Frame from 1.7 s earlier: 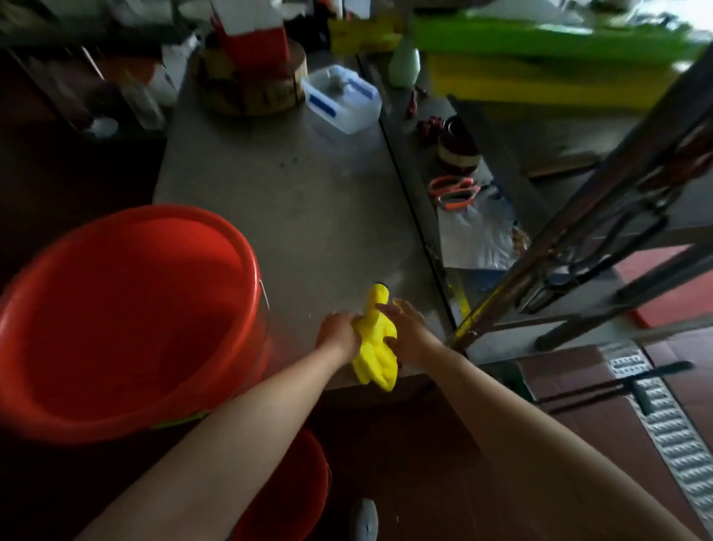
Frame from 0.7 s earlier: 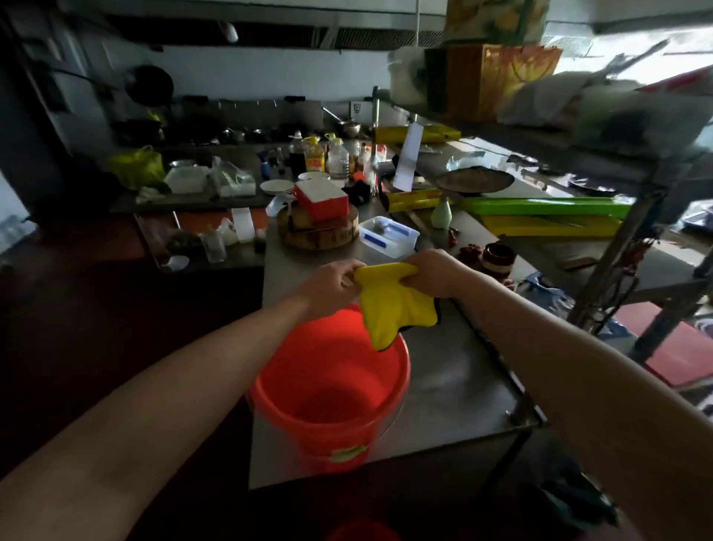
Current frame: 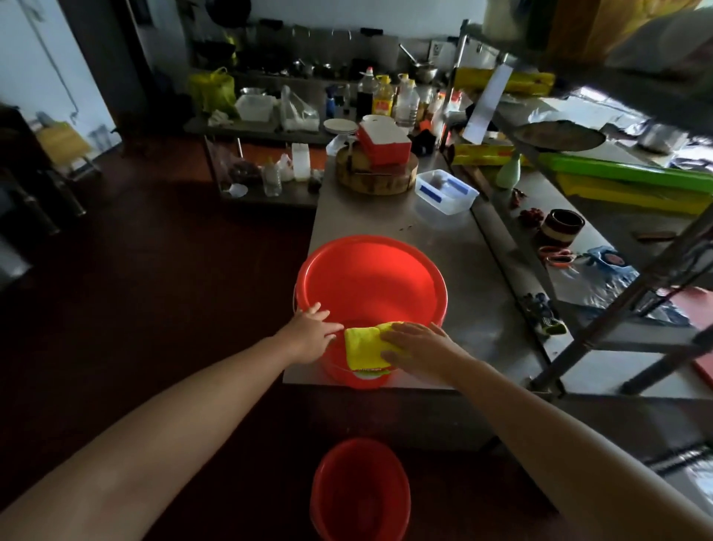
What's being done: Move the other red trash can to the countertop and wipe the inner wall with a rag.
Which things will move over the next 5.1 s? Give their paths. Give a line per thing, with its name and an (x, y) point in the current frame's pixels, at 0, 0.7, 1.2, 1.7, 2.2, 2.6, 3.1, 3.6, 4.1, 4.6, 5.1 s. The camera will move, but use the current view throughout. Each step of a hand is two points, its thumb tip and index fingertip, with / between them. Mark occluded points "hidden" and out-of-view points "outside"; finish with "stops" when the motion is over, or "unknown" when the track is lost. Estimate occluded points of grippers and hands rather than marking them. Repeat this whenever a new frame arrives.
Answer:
yellow rag with black trim: (373, 347) (377, 344) (406, 342) (396, 353) (377, 357) (399, 344) (371, 355) (384, 349) (400, 353) (376, 363) (383, 351)
left hand: (333, 332)/(342, 322) (331, 328)/(332, 330) (333, 329)/(333, 323) (322, 342)/(332, 334) (338, 355)/(343, 340) (310, 323)/(321, 318) (328, 342)/(337, 335) (322, 347)/(331, 328) (306, 332)/(320, 324) (328, 360)/(335, 346) (318, 345)/(325, 327)
right hand: (383, 354)/(379, 336) (350, 354)/(361, 331) (382, 358)/(390, 332) (373, 368)/(379, 337) (347, 364)/(361, 338) (383, 363)/(390, 333) (350, 363)/(362, 336) (363, 368)/(379, 342) (373, 373)/(380, 343) (338, 371)/(357, 345) (349, 362)/(363, 338)

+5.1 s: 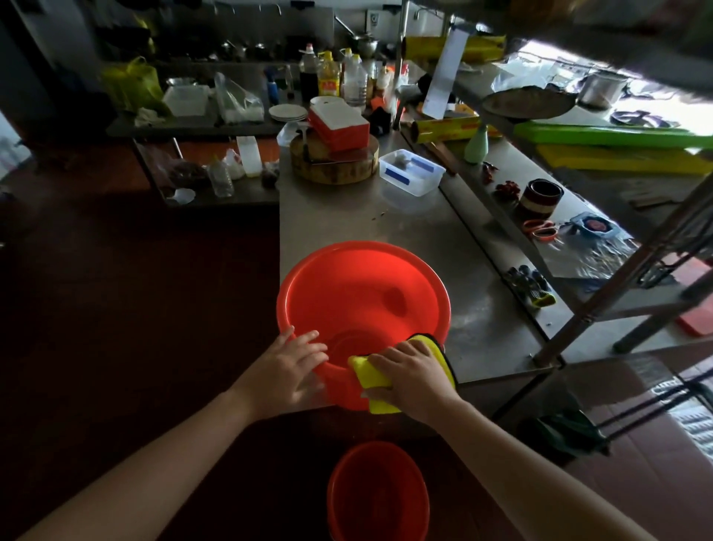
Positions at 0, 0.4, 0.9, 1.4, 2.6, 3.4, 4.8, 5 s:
yellow rag with black trim: (397, 373) (395, 380) (380, 380) (391, 351) (398, 359) (398, 415) (405, 395) (410, 393)
red plastic bucket with wire handle: (363, 319) (364, 324) (358, 318) (353, 308) (371, 299) (380, 339) (390, 326) (396, 326)
left hand: (321, 380)/(325, 355) (308, 373)/(317, 364) (337, 391)/(340, 367) (304, 355)/(319, 337) (344, 335)/(341, 324) (347, 442)/(333, 418) (369, 431)/(350, 405) (371, 430)/(351, 399)
right hand: (362, 395)/(371, 360) (373, 407)/(377, 366) (359, 393)/(354, 361) (378, 376)/(378, 343) (378, 373)/(366, 336) (370, 407)/(376, 404) (383, 417)/(394, 403) (388, 412)/(388, 393)

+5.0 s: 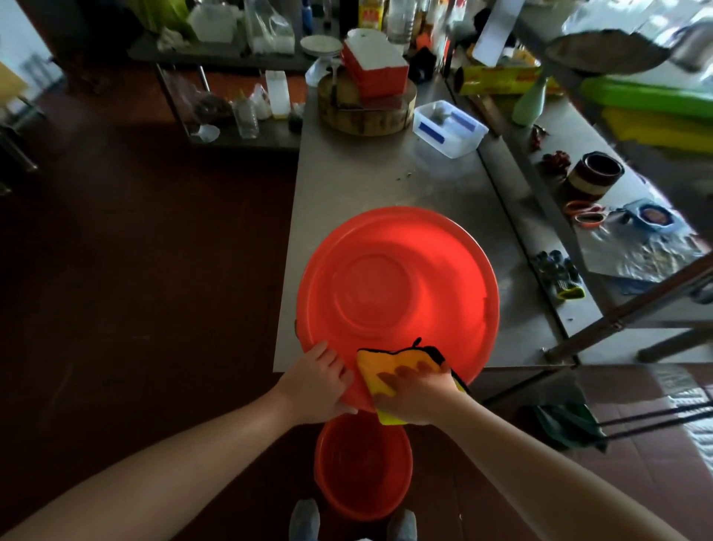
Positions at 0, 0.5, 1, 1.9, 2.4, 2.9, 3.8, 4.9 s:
yellow rag with black trim: (401, 377) (406, 373) (408, 362) (404, 329) (369, 359) (393, 361) (391, 373) (427, 378)
red plastic bucket with wire handle: (397, 306) (405, 304) (403, 298) (384, 316) (380, 332) (399, 342) (404, 333) (411, 331)
left hand: (353, 410)/(338, 374) (355, 398)/(338, 355) (340, 379)/(327, 333) (332, 415)/(323, 382) (326, 424)/(320, 389) (326, 431)/(324, 392) (348, 431)/(332, 398) (361, 424)/(345, 391)
right hand: (373, 395)/(379, 372) (383, 428)/(383, 368) (392, 408)/(389, 362) (385, 357)/(394, 336) (348, 381)/(354, 353) (365, 390)/(375, 361) (364, 387)/(372, 369) (395, 405)/(406, 379)

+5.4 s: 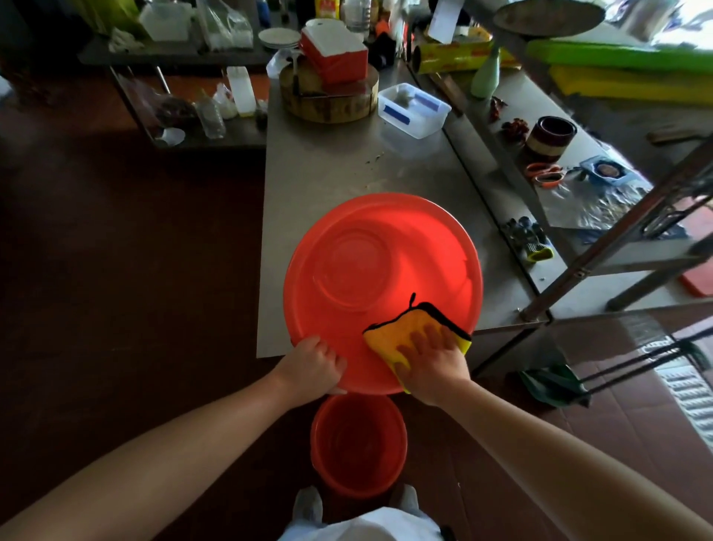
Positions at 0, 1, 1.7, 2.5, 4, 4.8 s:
yellow rag with black trim: (414, 339) (370, 313) (388, 337) (376, 318) (398, 333) (388, 332)
red plastic bucket with wire handle: (382, 291) (379, 282) (372, 271) (385, 284) (378, 268) (379, 272)
left hand: (339, 396)/(320, 366) (339, 384)/(324, 358) (341, 376)/(325, 350) (336, 382)/(326, 354) (343, 361)/(338, 347) (310, 332)/(309, 327)
right hand: (395, 363)/(400, 346) (353, 328)/(357, 317) (361, 346)/(364, 341) (350, 326)/(352, 314) (392, 376)/(373, 336) (387, 383)/(369, 337)

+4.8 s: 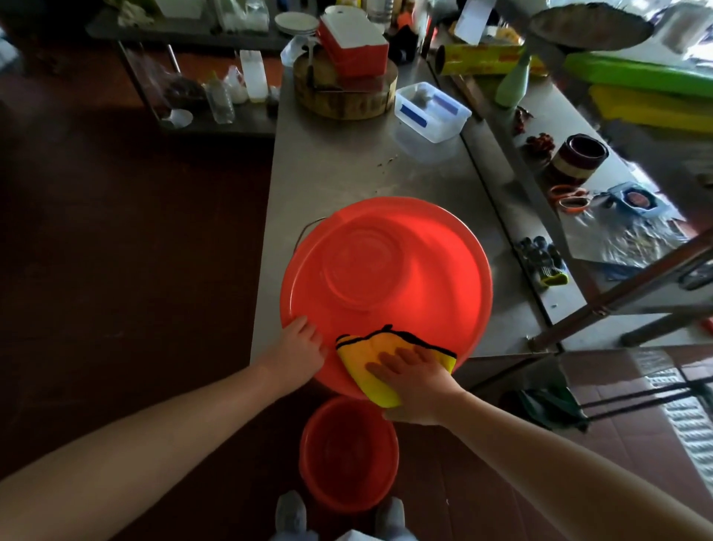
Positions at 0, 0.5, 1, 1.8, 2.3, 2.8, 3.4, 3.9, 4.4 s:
yellow rag with black trim: (390, 361) (389, 345) (383, 311) (408, 312) (368, 342) (405, 338) (427, 333) (388, 352) (376, 317)
left hand: (307, 357)/(306, 350) (343, 378)/(332, 350) (324, 385)/(320, 375) (340, 415)/(323, 371) (340, 403)/(322, 363) (346, 409)/(322, 378) (348, 409)/(325, 378) (350, 406)/(327, 374) (352, 405)/(330, 379)
right hand: (385, 418)/(370, 365) (361, 371)/(366, 342) (367, 324)/(370, 316) (395, 338)/(396, 321) (342, 355)/(347, 337) (377, 358)/(385, 341) (402, 361)/(408, 342) (361, 362)/(367, 347) (354, 334)/(359, 319)

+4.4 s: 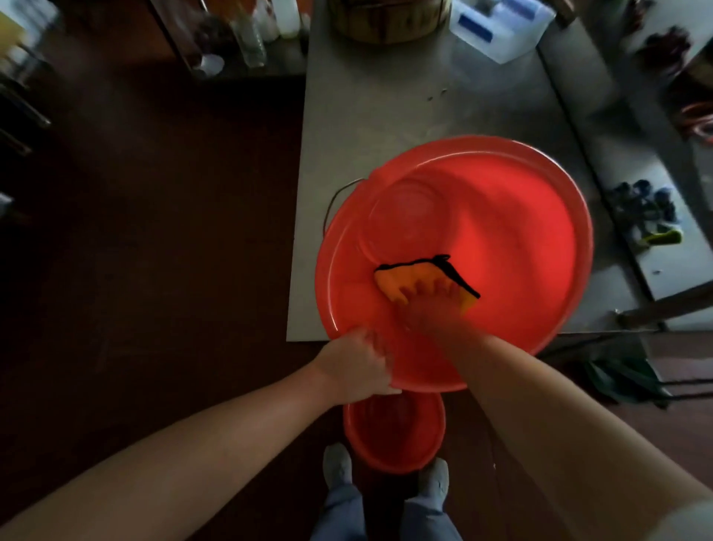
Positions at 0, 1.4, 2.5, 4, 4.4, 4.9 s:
yellow rag with black trim: (424, 287) (425, 289) (451, 336) (440, 310) (481, 268) (451, 301)
red plastic bucket with wire handle: (451, 261) (454, 256) (435, 263) (454, 270) (465, 261) (452, 262)
left hand: (397, 393)/(371, 360) (392, 392)/(363, 363) (328, 319)/(325, 299) (379, 377)/(376, 342) (398, 375)/(382, 346) (406, 383)/(391, 354)
right hand: (399, 307)/(405, 287) (401, 313)/(406, 291) (461, 390)/(438, 341) (402, 315)/(408, 297) (452, 296)/(460, 278) (417, 317)/(417, 296)

